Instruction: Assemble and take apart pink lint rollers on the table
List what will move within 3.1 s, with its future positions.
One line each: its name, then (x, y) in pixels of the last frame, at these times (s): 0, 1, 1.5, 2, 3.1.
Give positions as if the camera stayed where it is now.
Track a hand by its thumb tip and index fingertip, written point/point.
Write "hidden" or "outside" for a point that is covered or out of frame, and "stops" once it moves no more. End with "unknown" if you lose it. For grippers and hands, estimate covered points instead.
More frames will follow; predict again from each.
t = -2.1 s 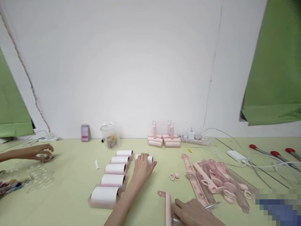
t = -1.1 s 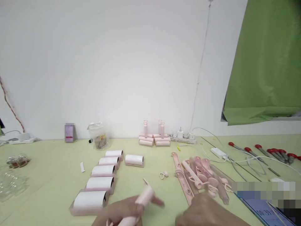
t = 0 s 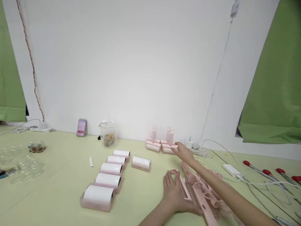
clear-handled screwdriver: hidden hidden (210, 186) (218, 178) (218, 190)
pink roller frame: (183, 186) (181, 180) (180, 173) stops
pink roller frame: (169, 148) (167, 198) (170, 191) (147, 190) (149, 193)
white lint roll: (169, 151) (166, 209) (160, 187) (139, 192) (141, 194)
translucent roller cover: (169, 153) (166, 215) (167, 202) (168, 189) (168, 189)
translucent roller handle: (171, 137) (169, 181) (198, 186) (163, 180) (195, 212)
pink handle cap with loop: hidden (170, 168) (232, 183) (182, 175) (213, 201)
left hand: (200, 216)/(175, 170) (162, 210)/(149, 171) (149, 176)/(162, 181) (144, 175)/(148, 174) (147, 179)/(152, 179)
right hand: (174, 148)/(175, 145) (166, 181)/(167, 184) (190, 189)/(182, 179) (234, 166)/(212, 171) (203, 181)/(214, 207)

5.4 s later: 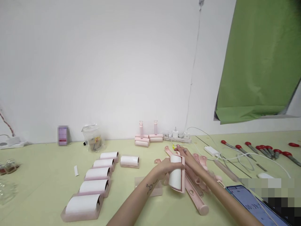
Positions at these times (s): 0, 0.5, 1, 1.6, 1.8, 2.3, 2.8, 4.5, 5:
clear-handled screwdriver: (184, 151) (184, 144) (170, 184) (170, 192) (170, 202) (170, 211) (164, 217) outside outside
pink roller frame: (182, 174) (158, 177) (146, 195) (148, 198) (146, 197) (149, 200) (146, 199) (172, 209) (172, 207)
white lint roll: (175, 173) (151, 179) (139, 198) (141, 198) (141, 193) (144, 196) (141, 197) (158, 204) (160, 210)
round pink roll end cap: hidden hidden hidden hidden hidden hidden hidden (158, 194) (159, 200)
left hand: (185, 168)/(181, 165) (156, 164)/(156, 164) (148, 183)/(144, 180) (151, 188)/(148, 182) (151, 186)/(147, 182) (154, 187)/(147, 187) (151, 187)/(142, 185) (171, 202)/(160, 197) (174, 205)/(161, 200)
right hand: (177, 150)/(176, 150) (189, 135)/(181, 143) (159, 183)/(158, 187) (157, 188)/(151, 183) (158, 190)/(145, 182) (163, 196)/(148, 188) (157, 195)/(144, 187) (172, 207)/(168, 190) (177, 201)/(171, 201)

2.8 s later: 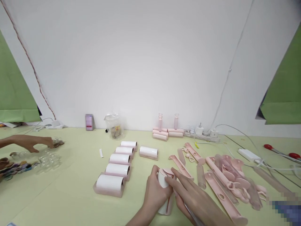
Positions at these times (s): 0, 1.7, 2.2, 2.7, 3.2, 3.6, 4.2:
clear-handled screwdriver: (192, 215) outside outside (200, 158) (198, 166) (188, 172) (190, 171)
pink roller frame: (170, 191) (197, 207) (201, 206) (204, 175) (203, 181) stops
white lint roll: (163, 188) (183, 200) (187, 207) (163, 171) (159, 170) stops
round pink roll end cap: hidden (182, 190) (186, 197) hidden hidden hidden hidden
left hand: (174, 181)/(164, 177) (199, 201)/(185, 193) (205, 206)/(188, 197) (162, 152)/(160, 154) (164, 175)/(161, 164) stops
right hand: (182, 191)/(167, 179) (198, 205)/(193, 187) (207, 202)/(200, 200) (194, 155)/(193, 159) (182, 157)/(180, 167) (175, 165)/(177, 178) (175, 164)/(176, 172)

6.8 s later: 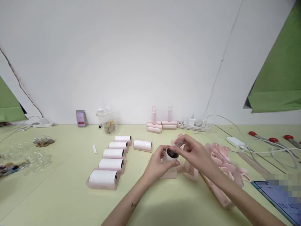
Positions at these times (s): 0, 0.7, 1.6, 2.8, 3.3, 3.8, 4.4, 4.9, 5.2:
clear-handled screwdriver: (177, 147) (224, 136) hidden hidden hidden hidden hidden (187, 184) (188, 190)
white lint roll: (170, 158) (168, 163) (143, 150) (138, 143) stops
translucent roller cover: (168, 173) (169, 173) (144, 156) (138, 148) stops
pink roller frame: (154, 126) (154, 126) (154, 126) (163, 156) (158, 155) (154, 191) (154, 182) (162, 194) (163, 196)
white lint roll: (154, 130) (154, 130) (154, 130) (163, 163) (158, 163) (145, 191) (147, 184) (154, 194) (155, 194)
translucent roller cover: hidden hidden hidden (162, 168) (158, 171) (155, 160) stops
translucent roller handle: (154, 117) (154, 117) (154, 117) (164, 141) (167, 150) (176, 197) (175, 180) (183, 204) (179, 203)
pink handle cap with loop: hidden hidden hidden (166, 128) (177, 139) (211, 203) (203, 182) (204, 214) hidden
left hand: (179, 163)/(173, 149) (175, 168)/(173, 155) (145, 155)/(148, 146) (158, 169)/(145, 148) (154, 172)/(148, 153) (152, 165)/(167, 171) (153, 166)/(158, 166) (170, 183)/(164, 175) (172, 185)/(166, 177)
right hand: (172, 147)/(175, 145) (245, 120)/(239, 123) (148, 139)/(148, 138) (168, 162)/(165, 152) (163, 148)/(165, 153) unknown

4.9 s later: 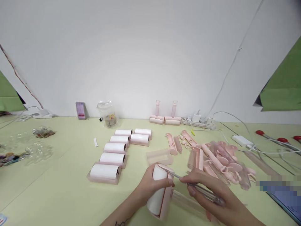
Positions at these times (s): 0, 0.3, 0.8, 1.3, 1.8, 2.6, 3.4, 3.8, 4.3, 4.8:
clear-handled screwdriver: (195, 185) (196, 191) (195, 193) (192, 207) (202, 177) (180, 168) (176, 162) (178, 168) (176, 158) (174, 158)
pink roller frame: (167, 193) (168, 194) (166, 194) (169, 193) (175, 191) stops
white lint roll: (158, 191) (159, 192) (158, 190) (162, 182) (153, 159) (149, 161) (150, 161) (150, 161) (148, 160) (144, 159)
translucent roller handle: (189, 205) (184, 202) (183, 202) (187, 204) (191, 207) stops
round pink roll end cap: hidden hidden hidden (163, 165) hidden hidden hidden hidden (153, 154) (160, 162)
left hand: (175, 182)/(168, 172) (177, 184)/(170, 174) (172, 179)/(168, 172) (171, 175)/(167, 168) (160, 158)/(154, 150) (153, 163)/(149, 156) (153, 163)/(149, 158) (152, 162)/(149, 157) (150, 162)/(147, 157) (149, 159)/(142, 150)
right hand: (191, 189)/(182, 182) (190, 189)/(186, 188) (187, 192)/(177, 189) (186, 199)/(181, 205) (193, 169)/(186, 169) (173, 163)/(168, 170) (171, 156)/(168, 163) (172, 161)/(167, 167) (170, 153)/(168, 160) (167, 155)/(169, 160)

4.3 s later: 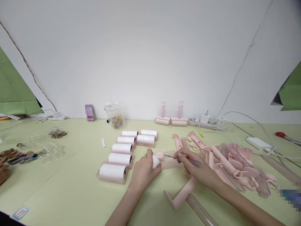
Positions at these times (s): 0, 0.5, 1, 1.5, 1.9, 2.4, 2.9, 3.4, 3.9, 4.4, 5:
clear-handled screwdriver: (183, 159) (181, 160) (200, 131) (193, 133) (188, 134) (259, 128) (248, 162) (240, 186) (245, 184) (223, 191) outside
pink roller frame: (184, 194) (184, 194) (184, 194) (184, 194) (184, 194) (184, 194) (184, 194) (167, 179) (159, 172) (164, 171) (160, 177)
white lint roll: (154, 161) (151, 160) (171, 147) (177, 150) (171, 144) (172, 158) (146, 146) stops
translucent roller cover: (169, 161) (169, 161) (169, 161) (169, 161) (169, 161) (172, 165) (146, 152) stops
translucent roller handle: (200, 210) (200, 210) (200, 210) (200, 210) (200, 210) (200, 210) (200, 210) (189, 192) (180, 172) (189, 182) (182, 184)
pink handle cap with loop: hidden hidden hidden hidden hidden hidden hidden (209, 203) (200, 172) (213, 184) (238, 205)
round pink roll end cap: (159, 155) (167, 163) (167, 163) (167, 163) (167, 163) hidden hidden hidden hidden hidden hidden
left hand: (157, 163)/(153, 158) (155, 160)/(148, 151) (175, 150)/(169, 139) (182, 156)/(177, 147) (177, 147)/(169, 135) (175, 168)/(171, 149) (171, 163)/(165, 166) (178, 172)/(173, 171) (168, 158)/(164, 162) (179, 168)/(173, 176) (173, 166)/(167, 174)
right hand: (178, 154)/(175, 161) (174, 156)/(177, 162) (203, 121)/(202, 128) (172, 146)/(173, 147) (192, 129)/(190, 130) (283, 114)/(268, 118) unknown

